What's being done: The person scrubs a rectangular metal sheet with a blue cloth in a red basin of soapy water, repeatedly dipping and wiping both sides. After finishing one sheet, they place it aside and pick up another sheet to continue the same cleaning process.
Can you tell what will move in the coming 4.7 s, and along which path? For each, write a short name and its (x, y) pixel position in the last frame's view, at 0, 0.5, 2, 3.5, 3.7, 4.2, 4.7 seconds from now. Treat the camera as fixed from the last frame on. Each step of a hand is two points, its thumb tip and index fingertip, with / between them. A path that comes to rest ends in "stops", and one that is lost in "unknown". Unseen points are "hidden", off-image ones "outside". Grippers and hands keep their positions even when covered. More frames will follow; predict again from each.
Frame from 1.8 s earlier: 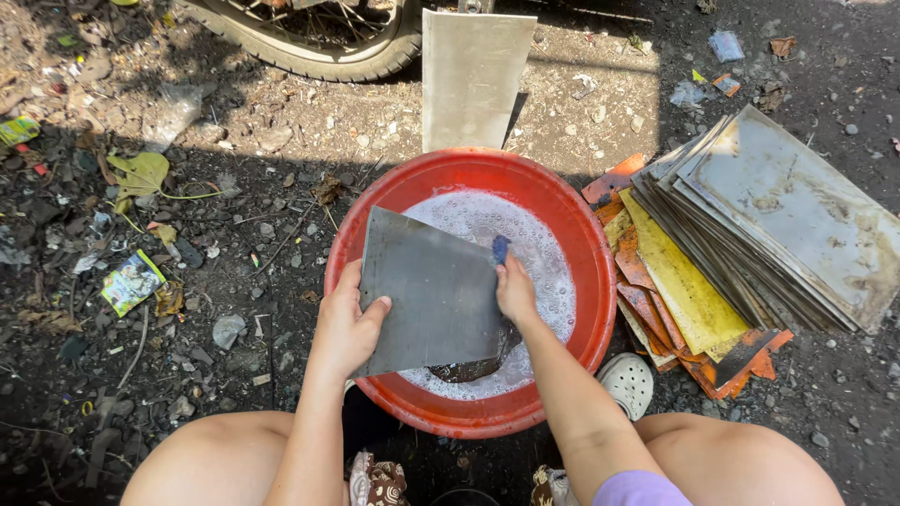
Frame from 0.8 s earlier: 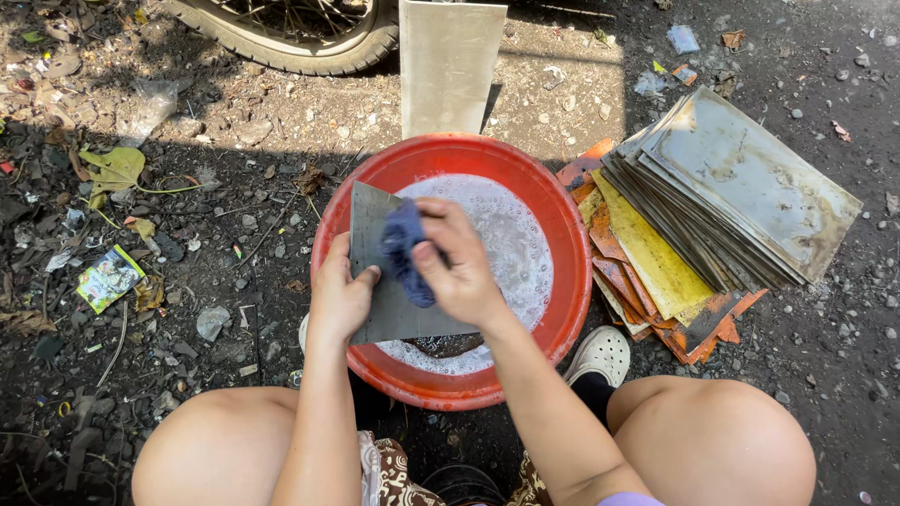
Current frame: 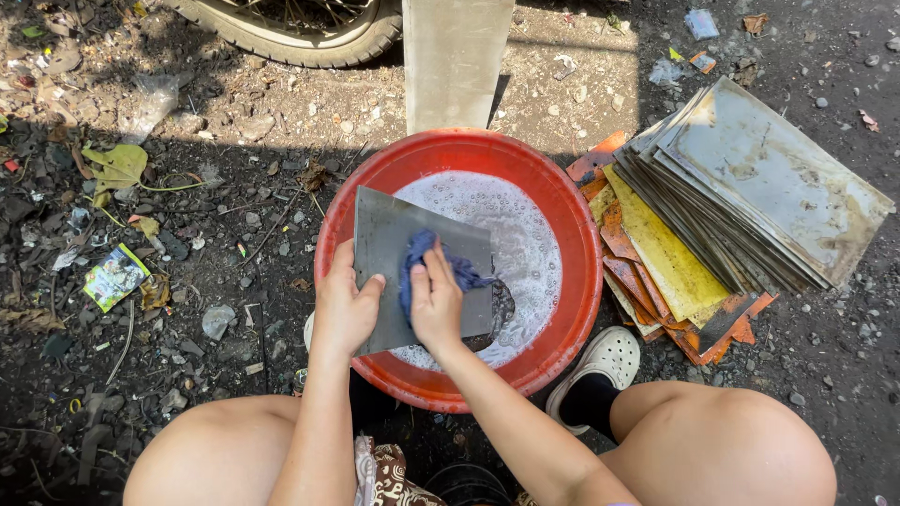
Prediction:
gray rectangular metal sheet: (401, 264) (419, 273) (431, 262) (447, 209) (427, 251) (415, 300) (417, 290)
blue cloth: (422, 260) (476, 258) (474, 236) (493, 282) (510, 281) (515, 276) (520, 271)
left hand: (383, 277)/(370, 235) (386, 278)/(368, 234) (400, 274)/(384, 229) (375, 265)/(375, 253) (350, 267)/(352, 260) (349, 268)/(350, 266) (368, 270)/(351, 244)
right hand: (424, 267)/(430, 248) (482, 256)/(487, 247) (480, 225)/(481, 208) (514, 229)/(498, 237) (534, 231)/(535, 234) (526, 319)/(518, 291) (535, 261)/(531, 249)

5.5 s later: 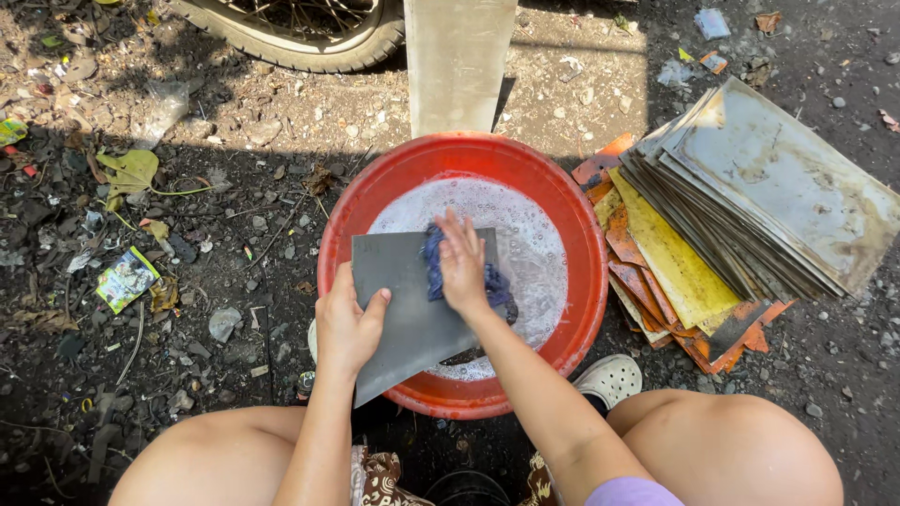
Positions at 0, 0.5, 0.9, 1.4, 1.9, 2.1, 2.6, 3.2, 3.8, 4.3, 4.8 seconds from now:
blue cloth: (439, 264) (501, 252) (526, 275) (397, 299) (496, 290) (451, 289) (471, 244) (542, 287) (501, 263) (430, 247) (512, 254)
left hand: (385, 292)/(368, 265) (386, 290)/(368, 266) (377, 283)/(359, 255) (367, 284)/(332, 238) (362, 283)/(342, 255) (370, 284)/(346, 249) (378, 281)/(365, 256) (360, 282)/(338, 252) (381, 276)/(365, 251) (378, 282)/(364, 258) (388, 289)/(374, 259)
right hand: (442, 244)/(439, 219) (510, 243)/(516, 235) (550, 249)/(553, 248) (406, 309)/(398, 286) (496, 304)/(498, 285) (456, 301)/(457, 281) (480, 257)/(469, 234) (530, 325)/(532, 286) (526, 262)/(510, 231) (435, 261)/(437, 232) (509, 250)/(515, 222)

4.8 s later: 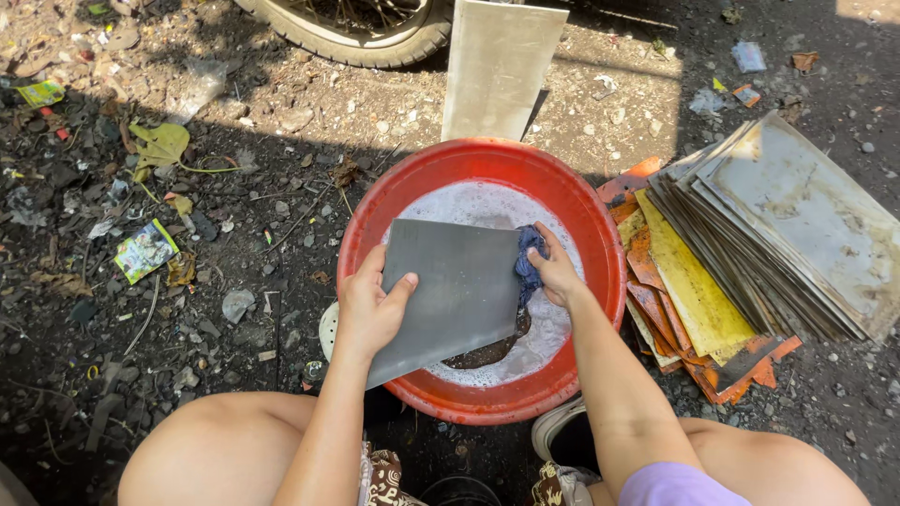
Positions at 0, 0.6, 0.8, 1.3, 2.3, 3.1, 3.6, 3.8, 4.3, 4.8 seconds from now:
gray rectangular metal sheet: (453, 292) (471, 278) (440, 277) (442, 288) (435, 280) (424, 290) (453, 273) (430, 285) (422, 286) (433, 279)
blue cloth: (529, 256) (549, 301) (545, 305) (553, 310) (556, 301) (463, 271) (428, 259) (456, 214) (436, 220) (481, 267)
left hand: (414, 274)/(403, 244) (417, 263)/(404, 242) (341, 249)/(313, 237) (372, 306)/(349, 253) (390, 270)/(393, 263) (373, 261)/(383, 250) (405, 268)/(404, 244) (408, 282)/(399, 244) (410, 281)/(401, 246) (404, 274)/(394, 239)
right hand: (526, 251)/(535, 224) (549, 307)/(569, 290) (546, 314)/(567, 300) (562, 324)/(578, 314) (567, 299)/(561, 280) (478, 271)/(478, 254) (433, 282)/(442, 254) (464, 228)/(468, 212) (447, 241)/(453, 226) (479, 279)/(490, 266)

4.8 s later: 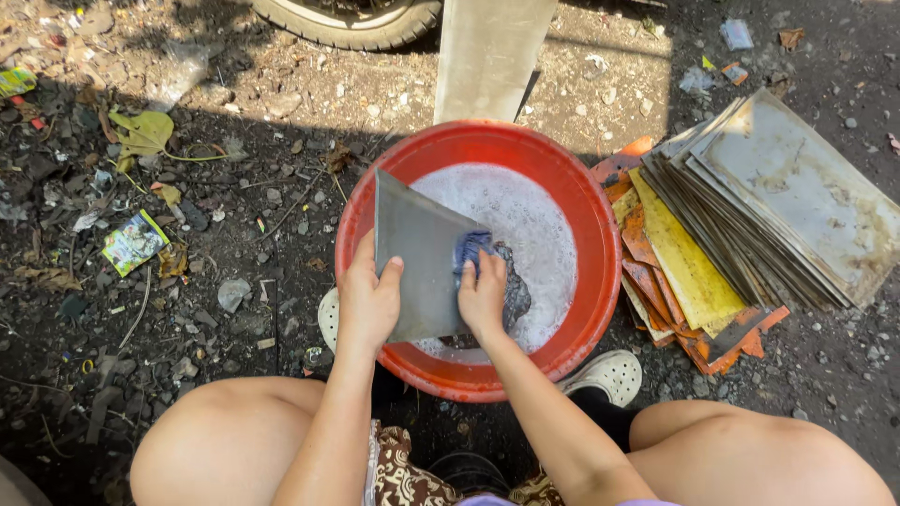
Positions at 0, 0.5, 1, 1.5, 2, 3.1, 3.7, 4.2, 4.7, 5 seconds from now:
blue cloth: (471, 252) (460, 299) (443, 286) (495, 239) (416, 211) (501, 242) (437, 248) (494, 231) (433, 271) (499, 291)
right hand: (470, 264)/(480, 250) (461, 319)/(469, 302) (445, 314)/(451, 294) (494, 246)/(501, 239) (420, 238)/(425, 211) (500, 258)/(500, 244) (437, 253)/(441, 231) (497, 227)/(501, 217) (432, 302)/(434, 276) (502, 316)/(496, 296)

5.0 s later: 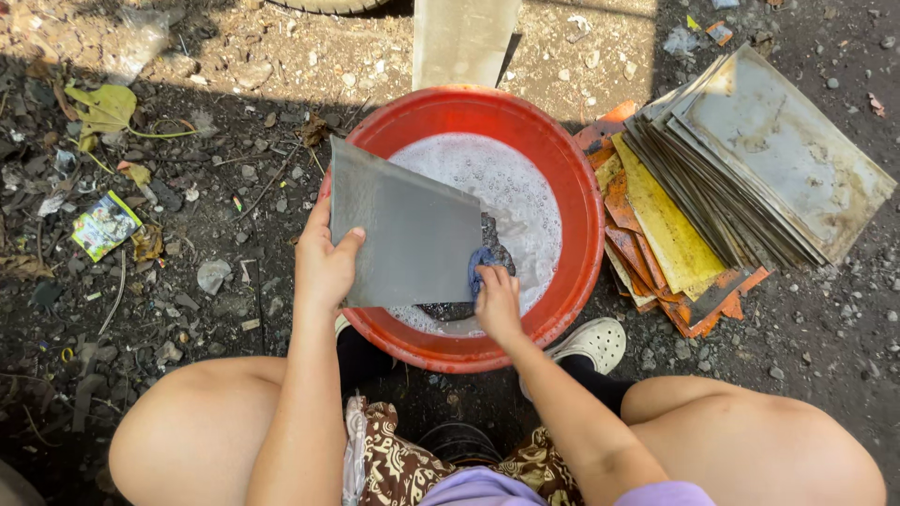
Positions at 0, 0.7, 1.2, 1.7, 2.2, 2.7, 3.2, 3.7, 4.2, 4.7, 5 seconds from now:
gray rectangular metal sheet: (408, 235) (467, 228) (515, 140) (418, 189) (404, 241) (404, 244) (411, 246) (386, 265) (404, 252) stops
blue cloth: (481, 264) (537, 232) (529, 223) (506, 252) (507, 247) (507, 248) (557, 147) (392, 240) (462, 215) (474, 217) (485, 253)
left hand: (362, 235)/(348, 196) (428, 229)/(416, 190) (396, 224)/(354, 213) (356, 211)/(344, 195) (345, 225)/(344, 224) (354, 227)/(345, 220) (367, 224)/(358, 222) (371, 248)/(332, 196) (378, 242)/(353, 226) stops
right hand: (484, 289)/(478, 269) (519, 214)/(519, 195) (557, 177)/(556, 173) (525, 230)/(513, 224) (522, 265)/(518, 258) (521, 250)/(523, 241) (634, 124)/(658, 102) (391, 243)/(389, 212) (449, 218)/(466, 199) (468, 219)/(482, 199) (474, 267)/(488, 244)

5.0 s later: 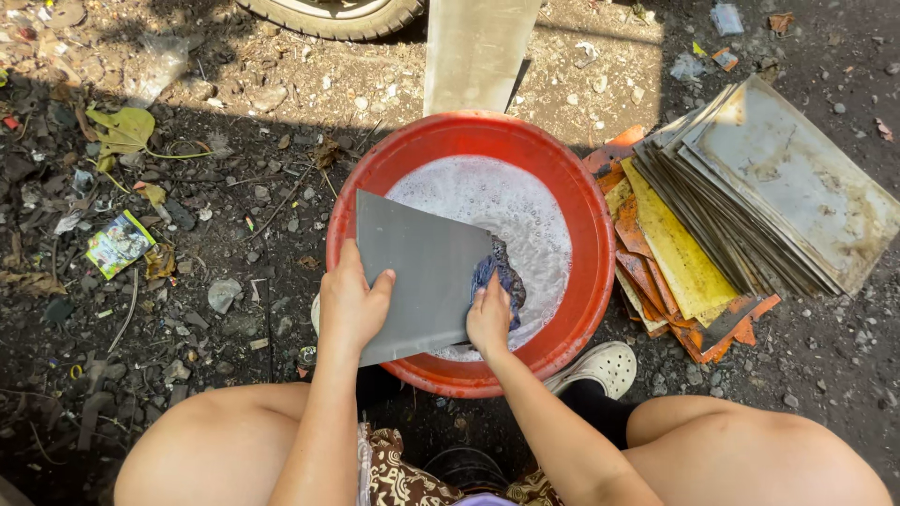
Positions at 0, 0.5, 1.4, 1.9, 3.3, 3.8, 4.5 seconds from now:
gray rectangular metal sheet: (422, 278) (408, 279) (405, 263) (417, 274) (406, 272) (414, 273) (418, 273)
blue cloth: (495, 274) (431, 252) (419, 273) (472, 229) (406, 246) (472, 230) (530, 230)
left hand: (391, 270)/(366, 256) (389, 268)/(366, 252) (382, 269)/(354, 248) (386, 267)/(362, 259) (384, 266)/(362, 253) (377, 271)/(353, 264) (371, 273)/(348, 261)
right hand: (484, 289)/(498, 265) (430, 265)/(440, 241) (416, 291)/(423, 267) (471, 229)/(478, 213) (409, 271)/(414, 243) (472, 238)/(480, 224) (531, 220)/(539, 197)

